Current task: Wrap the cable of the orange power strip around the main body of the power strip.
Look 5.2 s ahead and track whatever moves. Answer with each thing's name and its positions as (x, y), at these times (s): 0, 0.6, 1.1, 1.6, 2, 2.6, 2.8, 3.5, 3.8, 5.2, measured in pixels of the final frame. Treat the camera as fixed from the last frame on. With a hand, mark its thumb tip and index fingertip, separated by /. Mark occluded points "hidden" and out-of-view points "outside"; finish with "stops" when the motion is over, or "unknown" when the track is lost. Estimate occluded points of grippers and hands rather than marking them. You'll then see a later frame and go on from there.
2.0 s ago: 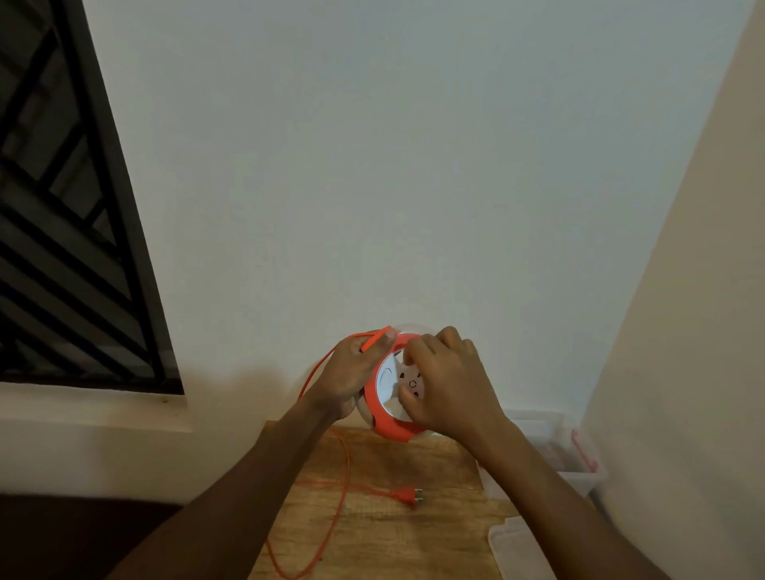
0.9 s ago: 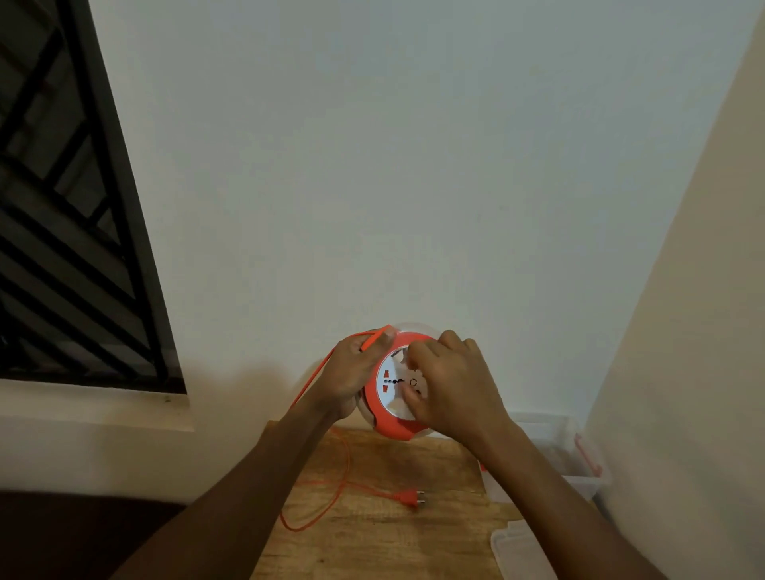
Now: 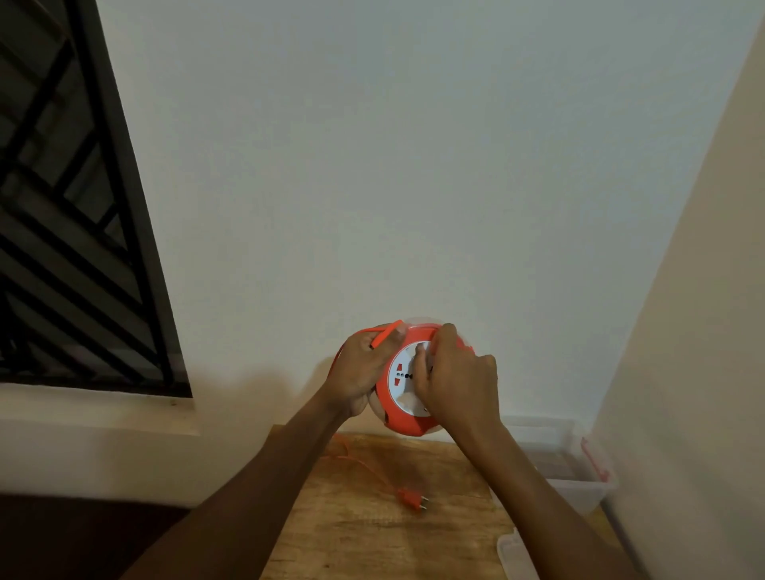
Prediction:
orange round power strip reel: (417, 378) (409, 384) (415, 373) (413, 375) (407, 382) (412, 363) (407, 361) (413, 367) (422, 362) (416, 361)
left hand: (403, 324)/(411, 327) (396, 329)/(403, 333) (396, 321)/(402, 325) (394, 322)/(400, 326) (394, 325)/(401, 329) (385, 315)/(391, 323) (380, 313)/(387, 321) (397, 317)/(399, 321) (400, 315)/(405, 319) (393, 314)/(398, 316)
right hand: (416, 345)/(434, 334) (399, 399)/(409, 357) (405, 348)/(439, 337) (409, 369)/(424, 350) (396, 388)/(412, 344) (460, 331)/(473, 349) (426, 354)/(438, 344) (404, 351)/(433, 341) (431, 333)/(440, 347) (413, 366)/(426, 342)

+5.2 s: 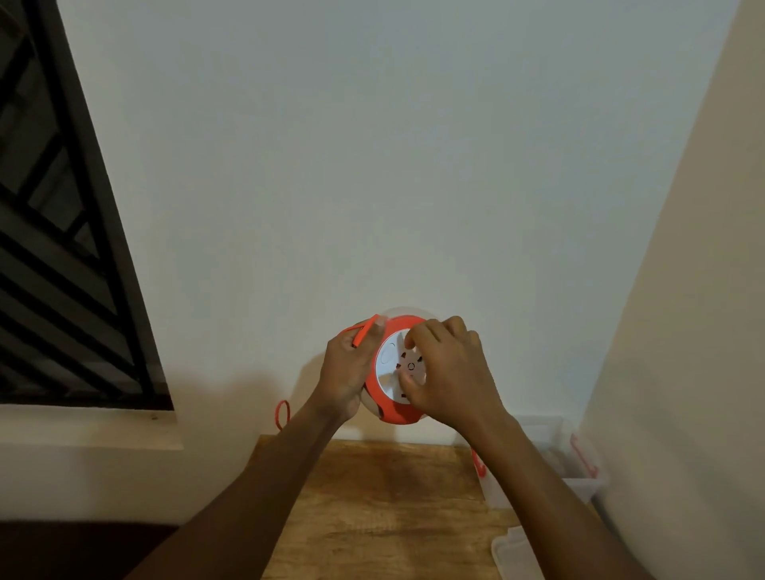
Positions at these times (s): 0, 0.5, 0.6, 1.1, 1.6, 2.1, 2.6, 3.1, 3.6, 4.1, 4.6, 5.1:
orange round power strip reel: (405, 367) (407, 368) (408, 368) (404, 364) (396, 364) (396, 376) (403, 363) (398, 362) (401, 363) (401, 363) (394, 364) (389, 370)
right hand: (403, 372)/(415, 347) (387, 357)/(417, 333) (394, 343)/(425, 329) (403, 356)/(421, 335) (405, 406)/(380, 366) (417, 415)/(377, 372) (388, 344)/(417, 323) (393, 358)/(405, 344) (385, 346)/(417, 325) (406, 330)/(428, 330) (382, 381)/(391, 345) (373, 380)/(395, 346)

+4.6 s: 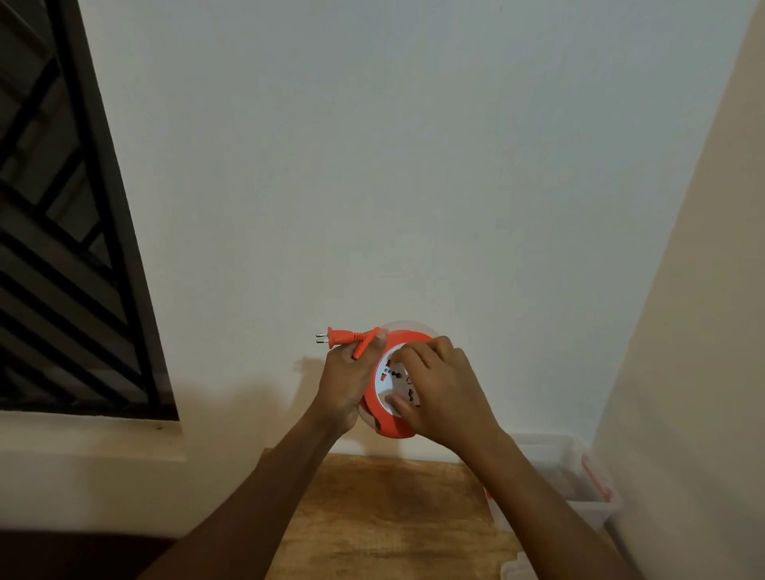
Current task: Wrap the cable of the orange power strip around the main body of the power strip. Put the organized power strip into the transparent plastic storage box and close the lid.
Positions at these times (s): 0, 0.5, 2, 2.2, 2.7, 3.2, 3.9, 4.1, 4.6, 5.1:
orange round power strip reel: (403, 380) (398, 387) (328, 479) (320, 504) (311, 526) (307, 526) (302, 523) stops
transparent plastic lid: (518, 570) (518, 570) (518, 570) (518, 570) (518, 570) (518, 570) (518, 570) (518, 570) (518, 570) (703, 543)
left hand: (380, 331)/(386, 337) (380, 335)/(389, 341) (301, 458)/(305, 458) (290, 496)/(294, 489) (279, 516)/(279, 503) (273, 507)/(277, 505) (435, 483)/(440, 478) (486, 480)/(494, 475) (503, 468)/(483, 454) (504, 484)/(484, 487)
right hand: (390, 396)/(400, 361) (381, 395)/(404, 361) (343, 478)/(359, 471) (334, 508)/(348, 499) (331, 528)/(336, 521) (338, 538)/(334, 532) (516, 578)/(528, 562) outside/(580, 572) outside outside

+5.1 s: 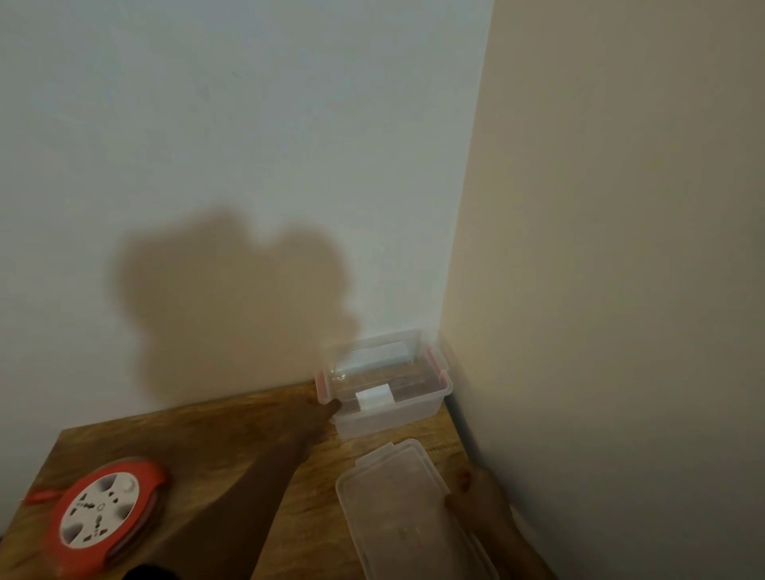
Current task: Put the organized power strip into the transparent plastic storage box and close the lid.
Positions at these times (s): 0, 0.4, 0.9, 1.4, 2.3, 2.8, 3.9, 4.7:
transparent plastic storage box with red latches: (382, 383) (380, 387) (322, 396) (248, 420) (245, 448) (247, 449) (253, 447) (253, 447)
transparent plastic lid: (409, 520) (412, 526) (379, 547) (252, 558) outside outside outside outside
left hand: (339, 401)/(325, 406) (336, 410)/(322, 404) (270, 426)/(259, 417) (186, 460)/(179, 449) (172, 477)/(174, 465) (168, 476)/(169, 470) (154, 499)/(159, 479) (42, 506)/(43, 492)
right hand: (452, 498)/(457, 494) (457, 494)/(451, 496) (393, 466)/(382, 475) (256, 466)/(243, 464) (235, 523)/(226, 513) (247, 530)/(239, 515) outside/(240, 556) outside/(90, 524)

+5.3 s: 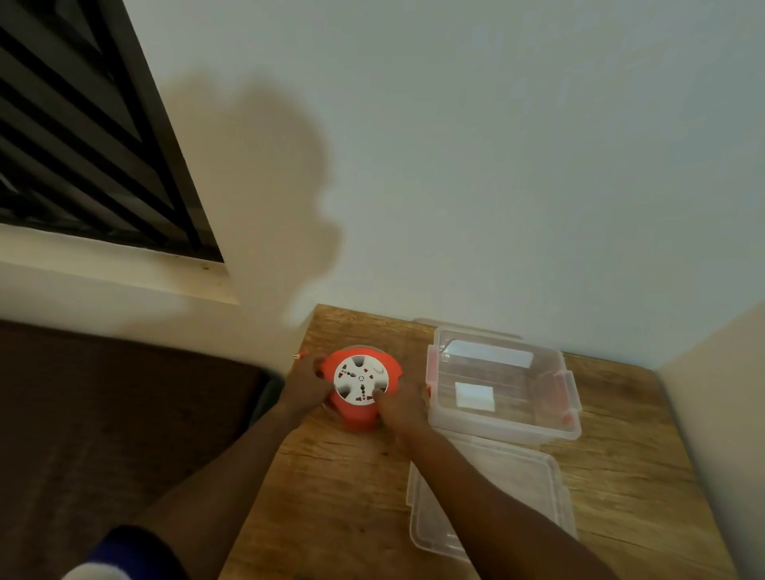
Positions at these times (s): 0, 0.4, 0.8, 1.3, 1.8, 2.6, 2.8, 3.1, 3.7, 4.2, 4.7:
orange round power strip reel: (361, 383) (335, 354) (464, 325) (515, 377) (503, 385) (515, 383) (514, 384) (515, 385) (512, 382) (510, 383) (508, 387)
left hand: (342, 390)/(327, 361) (317, 361)/(294, 318) (451, 332)/(406, 283) (508, 387)/(477, 348) (496, 393)/(475, 362) (433, 348)/(434, 344) (431, 363)/(430, 356) (436, 370)/(438, 364) (434, 373)/(436, 365) (426, 366)/(429, 378) (412, 437)/(409, 444)
right hand: (373, 389)/(400, 374) (356, 361)/(370, 346) (498, 329)/(512, 316) (552, 375)/(565, 367) (533, 384)/(549, 367) (457, 371)/(453, 349) (453, 365)/(448, 345) (462, 370)/(448, 355) (470, 394)/(448, 386) (503, 384)/(488, 368) (571, 492)/(573, 480)

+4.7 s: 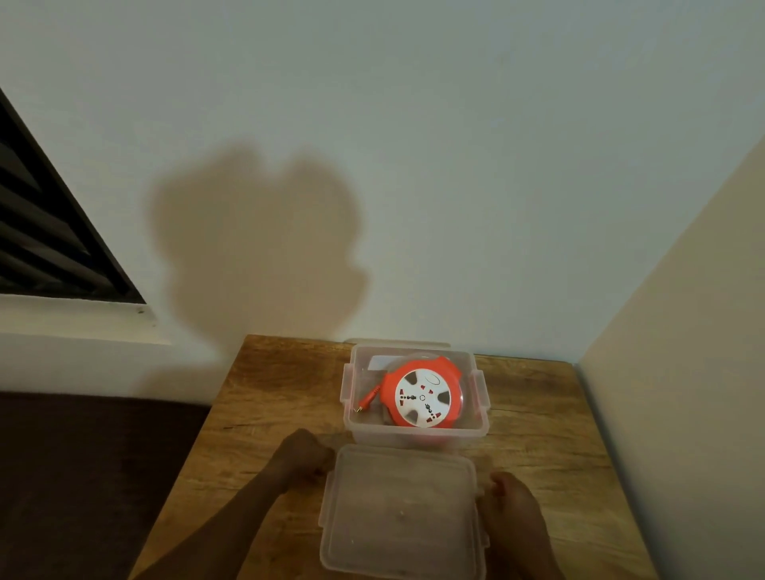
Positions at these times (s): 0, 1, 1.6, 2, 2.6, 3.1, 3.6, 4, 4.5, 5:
transparent plastic lid: (403, 514) (416, 439) (428, 343) (420, 367) (414, 384) stops
left hand: (330, 457)/(326, 464) (331, 394)/(337, 391) (331, 329)/(339, 324) (349, 373)/(350, 352) (340, 389)/(344, 376) (342, 398)/(341, 383) (341, 403)/(343, 390) stops
right hand: (479, 492)/(485, 480) (509, 435)/(503, 423) (529, 346)/(520, 340) (499, 384)/(498, 367) (484, 392)/(483, 383) (486, 396)/(486, 391) (479, 407)/(475, 401) (482, 403)/(480, 393) (473, 396)/(486, 382) (478, 396)/(477, 404)

